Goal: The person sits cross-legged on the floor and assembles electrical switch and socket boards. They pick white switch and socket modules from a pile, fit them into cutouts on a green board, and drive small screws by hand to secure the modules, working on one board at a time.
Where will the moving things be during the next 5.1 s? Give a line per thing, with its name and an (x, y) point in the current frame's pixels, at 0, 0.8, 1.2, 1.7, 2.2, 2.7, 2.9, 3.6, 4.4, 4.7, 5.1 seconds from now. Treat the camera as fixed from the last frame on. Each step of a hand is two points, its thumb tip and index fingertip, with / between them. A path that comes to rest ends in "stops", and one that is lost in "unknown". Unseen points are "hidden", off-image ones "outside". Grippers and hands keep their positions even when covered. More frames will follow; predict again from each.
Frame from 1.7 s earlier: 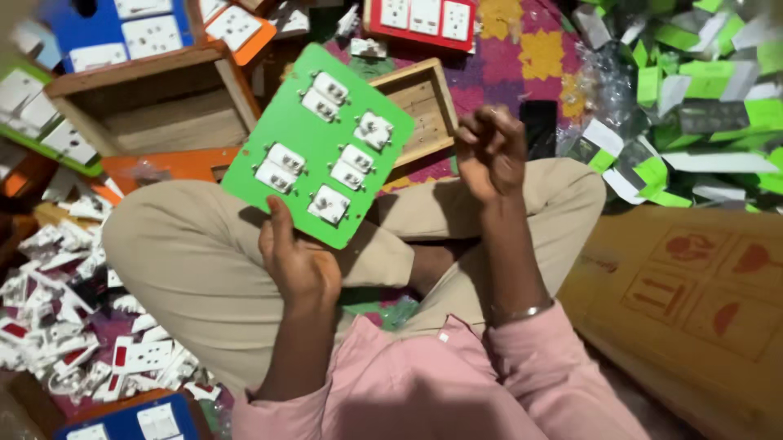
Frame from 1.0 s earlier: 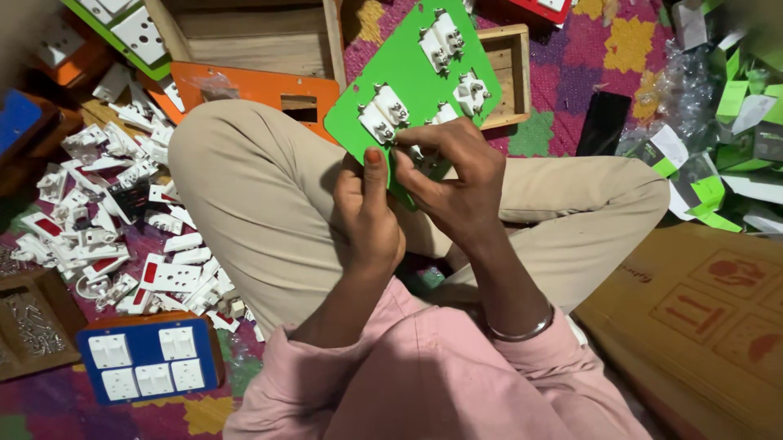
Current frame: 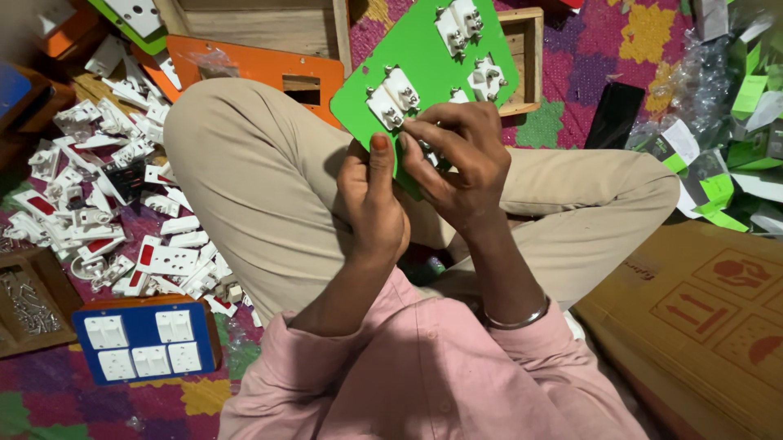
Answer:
green switchboard panel with white modules: (423, 83) (426, 89) (426, 87) (428, 89) (429, 90) (429, 88) (431, 88) (416, 84) (352, 66) (350, 70) (356, 75)
left hand: (375, 142)/(395, 133) (376, 146)/(392, 136) (373, 147)/(392, 144) (374, 147)/(391, 145) (378, 146)/(397, 146) (377, 150)/(394, 152) (371, 146)/(390, 155) (354, 142)/(371, 152) (298, 132)/(303, 110) (301, 125)/(301, 98) (310, 100)/(312, 77)
right hand: (408, 140)/(411, 122) (403, 142)/(414, 124) (400, 145)/(418, 129) (402, 156)/(414, 128) (409, 156)/(420, 141) (401, 154)/(415, 130) (411, 167)/(417, 148) (389, 154)/(407, 128) (462, 111)/(464, 103) (459, 98)/(461, 92) (506, 68)/(510, 57)

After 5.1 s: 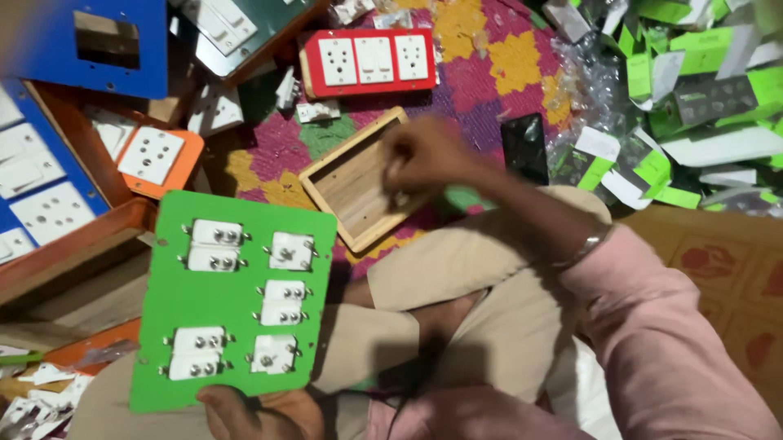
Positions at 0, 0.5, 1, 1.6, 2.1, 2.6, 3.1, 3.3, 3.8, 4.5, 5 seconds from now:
green switchboard panel with white modules: (239, 299) (250, 284) (230, 299) (235, 291) (233, 287) (231, 294) (230, 287) (230, 284) (233, 289) stops
left hand: (192, 383)/(198, 320) (189, 318)/(194, 280) (194, 393)/(196, 340) (206, 398)/(212, 343) (204, 392)/(208, 337) (198, 389)/(200, 329) (198, 396)/(198, 337) (194, 396)/(197, 335) (196, 394)/(199, 334) (204, 382)/(205, 328) (189, 380)/(201, 321)
right hand: (399, 162)/(397, 150) outside unknown

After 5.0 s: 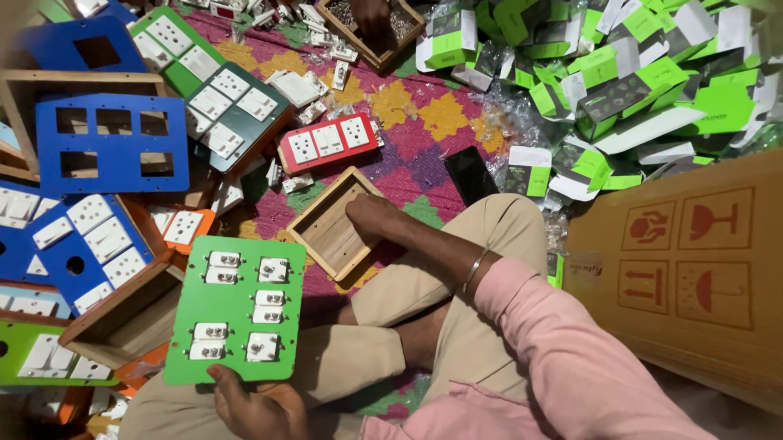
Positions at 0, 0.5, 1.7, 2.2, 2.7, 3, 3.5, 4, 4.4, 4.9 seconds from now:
green switchboard panel with white modules: (239, 309) (240, 309) (243, 305) (243, 302) (243, 306) (262, 286) (376, 223) (347, 220) (346, 217) (359, 207)
small wooden box with orange sides: (343, 224) (343, 224) (343, 224) (343, 224) (343, 224) (343, 224) (343, 224) (343, 209) (344, 197) (345, 183)
left hand: (208, 369)/(222, 336) (206, 377)/(217, 340) (207, 376)/(217, 340) (208, 379)/(219, 343) (206, 376)/(220, 339) (229, 345)/(246, 327) (352, 253)/(355, 239) (330, 255)/(303, 237) (321, 261)/(312, 239) (330, 252)/(305, 234)
right hand: (369, 231)/(364, 222) (407, 172)/(409, 163) (376, 232)/(372, 218) (403, 197)/(408, 184) (389, 228)/(387, 212) (409, 167)/(416, 162) (400, 164)/(392, 174) (379, 192)/(371, 178) (385, 190)/(384, 181) (394, 184)/(394, 165)

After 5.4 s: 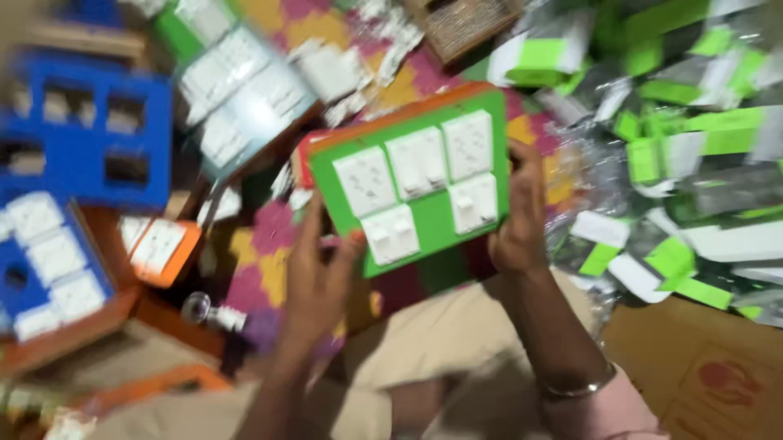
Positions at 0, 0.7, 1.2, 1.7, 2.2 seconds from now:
green switchboard panel with white modules: (414, 186) outside outside outside outside
small wooden box with orange sides: (410, 165) outside outside outside outside
left hand: (353, 234)/(329, 188) outside outside (340, 36)/(341, 30) outside
right hand: (522, 180)/(495, 147) (606, 132)/(542, 105) (573, 129)/(522, 107) (550, 102)/(504, 84) (476, 119)/(483, 98)

